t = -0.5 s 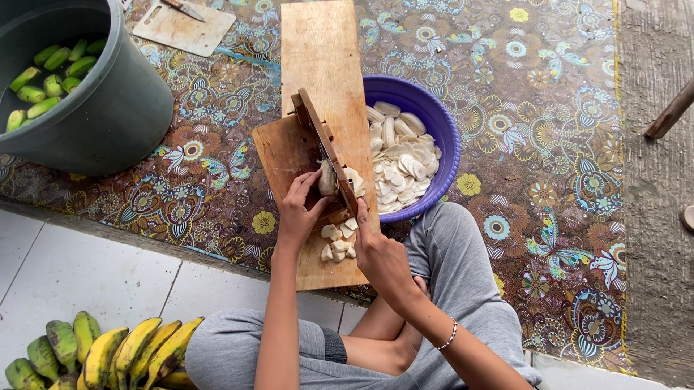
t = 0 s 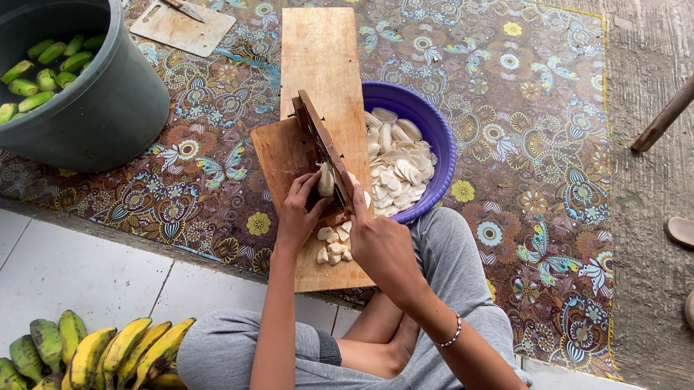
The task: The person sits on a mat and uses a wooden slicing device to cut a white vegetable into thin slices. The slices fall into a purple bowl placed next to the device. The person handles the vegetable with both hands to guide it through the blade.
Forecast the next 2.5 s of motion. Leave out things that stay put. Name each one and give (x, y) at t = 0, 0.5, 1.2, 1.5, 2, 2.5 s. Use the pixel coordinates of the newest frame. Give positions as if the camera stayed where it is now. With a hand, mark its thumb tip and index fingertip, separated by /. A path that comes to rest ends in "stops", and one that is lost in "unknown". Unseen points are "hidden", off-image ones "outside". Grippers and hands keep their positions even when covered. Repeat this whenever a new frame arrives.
right hand: (357, 223)/(360, 185) (352, 231)/(357, 191) (355, 214)/(359, 175) (355, 221)/(358, 181) (356, 230)/(359, 190) (355, 237)/(360, 200)

